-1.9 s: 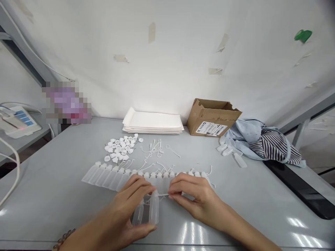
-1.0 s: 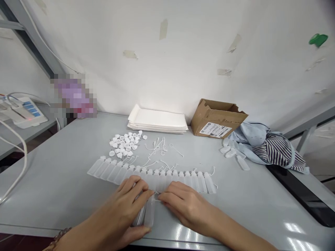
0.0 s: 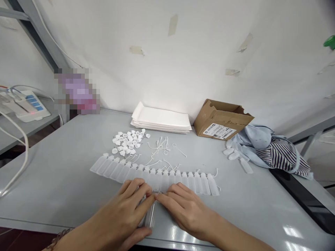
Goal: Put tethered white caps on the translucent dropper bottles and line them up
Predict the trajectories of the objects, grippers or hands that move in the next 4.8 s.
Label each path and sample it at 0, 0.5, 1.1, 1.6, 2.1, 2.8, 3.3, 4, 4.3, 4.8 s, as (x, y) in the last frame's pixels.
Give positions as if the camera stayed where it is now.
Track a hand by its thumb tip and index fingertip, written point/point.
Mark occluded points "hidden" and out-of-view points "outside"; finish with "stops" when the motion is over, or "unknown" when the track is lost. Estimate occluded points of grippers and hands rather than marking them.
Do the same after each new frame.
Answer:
translucent dropper bottle: hidden hidden hidden hidden (235, 153) (225, 152) (200, 155) (185, 173) stops
white tethered cap: hidden hidden hidden (178, 149) (177, 150) (173, 149) (172, 155) (175, 163) (176, 164) (177, 169)
left hand: (144, 219)/(157, 206) (143, 220)/(157, 209) (166, 187)/(169, 178) (174, 144)/(171, 148) (175, 149)/(179, 143) (168, 148)/(167, 152) (167, 155)/(168, 160) (171, 163)/(176, 161) (173, 166)/(177, 165) (175, 171)/(180, 170)
right hand: (166, 203)/(154, 196) (166, 204)/(156, 199) (176, 192)/(175, 177) (231, 150)/(224, 140) (241, 157)/(231, 152) (230, 155)/(223, 152) (202, 156)/(196, 151) (182, 175)/(178, 165) (183, 174)/(178, 166) (183, 175)/(178, 170)

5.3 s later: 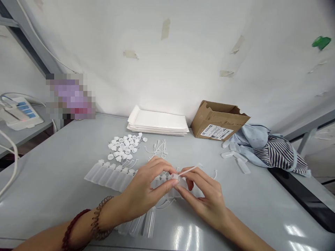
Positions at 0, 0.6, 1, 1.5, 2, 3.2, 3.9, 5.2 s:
translucent dropper bottle: (181, 182) (183, 186) (184, 183) (185, 181) (183, 189) (163, 222) (159, 222) (155, 222)
white tethered cap: (175, 177) (179, 182) (183, 179) (186, 172) (183, 176) (164, 205) (161, 205) (159, 204)
left hand: (174, 180)/(178, 178) (178, 185)/(187, 181) (178, 181)/(184, 179) (179, 194)/(187, 169) (181, 191)/(187, 179) (157, 231)/(168, 208) (156, 229)/(162, 210) (151, 228)/(157, 220)
right hand: (180, 184)/(177, 178) (178, 191)/(179, 177) (181, 189)/(181, 177) (180, 182)/(182, 172) (179, 184)/(180, 176) (175, 205)/(171, 212) (174, 206)/(175, 216) (171, 201)/(170, 210)

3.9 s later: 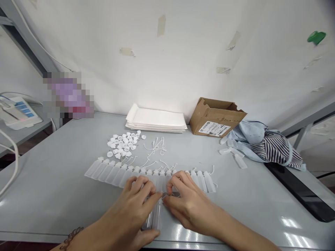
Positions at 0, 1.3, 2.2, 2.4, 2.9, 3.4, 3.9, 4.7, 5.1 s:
translucent dropper bottle: (240, 161) (240, 161) (240, 161) (240, 161) (238, 156) (237, 153) (229, 152) (186, 174) (179, 177)
white tethered cap: hidden hidden hidden hidden hidden (154, 147) (152, 143) (163, 160) (170, 170)
left hand: (155, 222)/(160, 204) (150, 220)/(155, 213) (158, 193)/(151, 189) (155, 152)/(153, 153) (155, 147)/(156, 150) (153, 147)/(154, 151) (152, 144)/(151, 145) (164, 160)/(164, 151) (168, 174)/(173, 170)
right hand: (172, 200)/(172, 209) (169, 195)/(168, 204) (177, 188)/(173, 192) (192, 162)/(188, 165) (221, 147)/(219, 144) (238, 156)/(239, 153) (227, 155)/(229, 150) (182, 174)/(180, 166) (177, 180)/(176, 170)

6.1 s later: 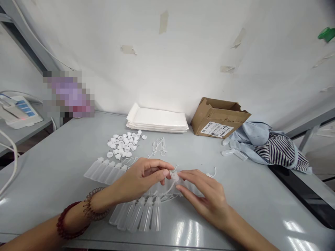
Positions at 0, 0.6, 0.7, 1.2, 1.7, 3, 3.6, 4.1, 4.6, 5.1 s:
translucent dropper bottle: (178, 179) (178, 185) (178, 185) (174, 192) (172, 208) (167, 223) (166, 221) stops
white tethered cap: (173, 174) (175, 172) (176, 171) (175, 179) (174, 192) (171, 202) (169, 200) stops
left hand: (168, 171)/(175, 173) (176, 202)/(180, 169) (175, 197)/(180, 171) (172, 200)/(181, 179) (170, 222)/(175, 198) (167, 234)/(160, 216) (168, 234)/(161, 212) (167, 236)/(162, 211) (167, 231)/(162, 210) (170, 231)/(162, 210)
right hand: (181, 187)/(177, 177) (180, 177)/(175, 176) (180, 176)/(176, 175) (183, 188)/(178, 168) (178, 196)/(179, 193) (175, 205)/(178, 215) (171, 201)/(174, 211) stops

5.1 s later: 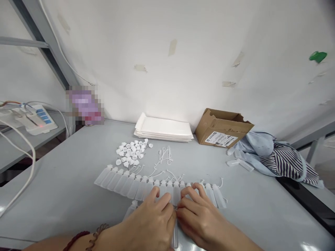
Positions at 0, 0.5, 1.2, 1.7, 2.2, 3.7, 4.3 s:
translucent dropper bottle: (233, 162) (233, 162) (233, 162) (233, 162) (236, 162) (205, 173) (194, 184)
white tethered cap: hidden hidden hidden hidden (164, 153) (178, 165) (186, 183)
left hand: (179, 245)/(170, 221) outside/(172, 224) (158, 165)/(160, 171) (158, 152)/(158, 156) (163, 152)/(161, 157) (175, 169)/(181, 164) (184, 187)/(193, 183)
right hand: (180, 212)/(181, 221) (181, 212)/(183, 223) (202, 179)/(202, 185) (221, 160)/(220, 163) (229, 160)/(226, 160) (206, 178)/(206, 173) (197, 191)/(204, 191)

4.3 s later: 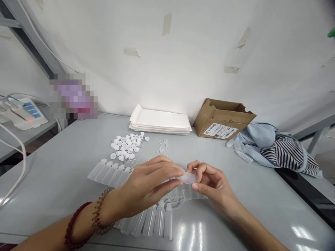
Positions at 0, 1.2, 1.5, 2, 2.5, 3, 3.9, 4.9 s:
translucent dropper bottle: (188, 178) (185, 188) (184, 196) (189, 187) (187, 194) (183, 207) (177, 224) (179, 223)
white tethered cap: (181, 177) (178, 179) (179, 187) (185, 172) (184, 177) (180, 188) (180, 205) (181, 203)
left hand: (179, 181)/(188, 177) (183, 179)/(177, 183) (183, 185)/(177, 189) (182, 191)/(190, 172) (185, 203)/(191, 178) (179, 219)/(185, 199) (175, 237)/(170, 219) (177, 239)/(172, 216)
right hand: (193, 185)/(200, 184) (186, 190)/(195, 188) (183, 195)/(192, 193) (192, 180)/(196, 183) (191, 186)/(192, 183) (191, 195)/(191, 201) (189, 206)/(188, 223) (189, 202)/(187, 216)

